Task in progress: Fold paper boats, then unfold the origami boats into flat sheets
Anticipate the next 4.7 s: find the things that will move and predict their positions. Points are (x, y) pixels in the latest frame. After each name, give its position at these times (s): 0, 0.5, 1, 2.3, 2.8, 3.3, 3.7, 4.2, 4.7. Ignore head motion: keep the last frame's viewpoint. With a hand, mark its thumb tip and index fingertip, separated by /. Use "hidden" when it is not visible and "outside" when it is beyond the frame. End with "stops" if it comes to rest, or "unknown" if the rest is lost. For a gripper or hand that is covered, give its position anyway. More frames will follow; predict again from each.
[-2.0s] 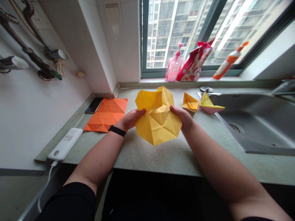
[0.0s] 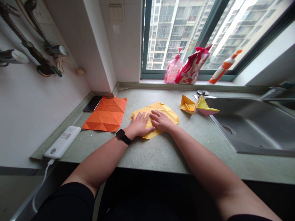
left hand: (155, 128)/(150, 115) (152, 139)/(148, 121) (152, 139)/(147, 121) (148, 140)/(147, 126) (141, 145)/(144, 135) (141, 135)/(142, 130) (138, 113)/(133, 110) (136, 115)/(134, 114) (140, 112)/(137, 113)
right hand: (152, 122)/(148, 115) (150, 115)/(153, 107) (156, 110)/(161, 104) (156, 107)/(160, 102) (151, 114)/(151, 107) (154, 110)/(157, 104) stops

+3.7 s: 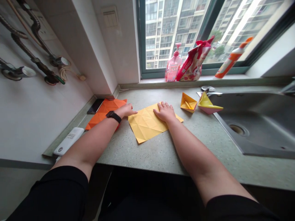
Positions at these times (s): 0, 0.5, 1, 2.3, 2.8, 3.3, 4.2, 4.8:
yellow creased paper sheet: (151, 123) (151, 122) (152, 120) (115, 103) (108, 114) (108, 115) (108, 114) (106, 116)
left hand: (137, 114)/(133, 111) (135, 116)/(133, 114) (138, 112)/(136, 114) (98, 109)/(93, 109) (96, 118)/(91, 119) (101, 113)/(100, 109) (123, 116)/(121, 109) (138, 101)/(140, 102)
right hand: (154, 110)/(158, 104) (154, 110)/(158, 105) (154, 111)/(157, 104) (158, 105)/(161, 98) (156, 109)/(161, 100) (156, 109)/(160, 100) (156, 110)/(159, 102) (157, 107)/(156, 103)

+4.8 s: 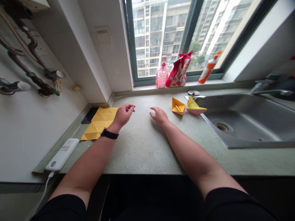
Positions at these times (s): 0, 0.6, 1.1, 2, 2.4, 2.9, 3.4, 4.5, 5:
golden yellow origami boat paper: (178, 107) (176, 105) (168, 109) (152, 119) (153, 107) (143, 117) (147, 121) (145, 119) (140, 115)
magenta origami boat paper: hidden hidden hidden hidden (153, 128) (157, 163) stops
left hand: (133, 108)/(134, 108) (148, 121)/(143, 128) (136, 114)/(134, 116) (138, 113)/(136, 112) (146, 122)/(146, 120) (143, 116)/(141, 112) (143, 120)/(146, 111) (141, 115)/(143, 114) (136, 113)/(136, 115)
right hand: (151, 112)/(149, 109) (177, 108)/(180, 108) unknown

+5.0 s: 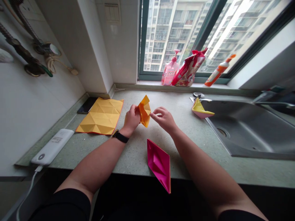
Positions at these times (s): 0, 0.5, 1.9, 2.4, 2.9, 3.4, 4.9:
golden yellow origami boat paper: (145, 112) (144, 111) (140, 104) (146, 103) (150, 101) (150, 113) (159, 115)
left hand: (140, 109)/(140, 110) (141, 110)/(140, 107) (130, 98)/(141, 98) (137, 102)/(143, 102) (143, 109)/(147, 106) (147, 110)/(152, 109) (148, 126)/(155, 129)
right hand: (150, 113)/(153, 116) (149, 120)/(150, 121) (156, 111)/(160, 112) (166, 102)/(168, 107) (170, 101)/(172, 106) (157, 109)/(160, 111) (154, 120)/(149, 118)

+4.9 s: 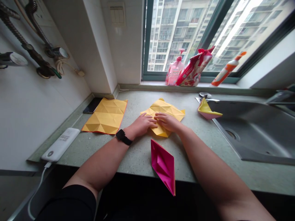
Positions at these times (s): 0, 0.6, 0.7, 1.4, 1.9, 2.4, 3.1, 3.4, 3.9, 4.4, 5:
golden yellow origami boat paper: (163, 115) (163, 116) (162, 116) (158, 118) (160, 118) (162, 117) (128, 103) (106, 110) (110, 114) (108, 116) (107, 116)
left hand: (152, 127)/(159, 130) (158, 134)/(152, 117) (158, 136)/(151, 117) (157, 137)/(150, 118) (147, 119)/(140, 110) (140, 115)/(137, 116) (105, 104)/(102, 103) (84, 122)/(81, 119) (103, 117)/(100, 110) (119, 119)/(114, 112) (160, 148)/(160, 145)
right hand: (158, 120)/(153, 119) (154, 122)/(151, 115) (153, 122)/(150, 115) (170, 106)/(174, 101) (177, 110)/(181, 105) (163, 121)/(161, 119) (162, 121)/(159, 114) (160, 122)/(158, 116) stops

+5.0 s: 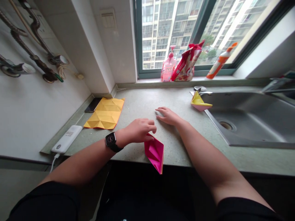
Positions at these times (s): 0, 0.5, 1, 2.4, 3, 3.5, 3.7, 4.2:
magenta origami boat paper: (155, 153) (150, 141) (154, 141) (154, 112) (149, 113) (151, 112) (148, 111) (156, 111)
nested paper boats with pale yellow inside and orange rim: hidden (160, 146) (166, 148) (151, 145) stops
left hand: (152, 138)/(152, 135) (143, 129)/(142, 133) (143, 128)/(141, 131) (148, 111)/(144, 97) (145, 111)/(144, 113) (146, 110)/(146, 113) (145, 109)/(144, 112) (146, 107)/(145, 111)
right hand: (156, 117)/(154, 111) (156, 118)/(153, 112) (153, 119)/(150, 117) (155, 114)/(154, 110) (148, 112)/(148, 111) (149, 108)/(149, 109) (150, 106)/(151, 109) (169, 96)/(165, 101)

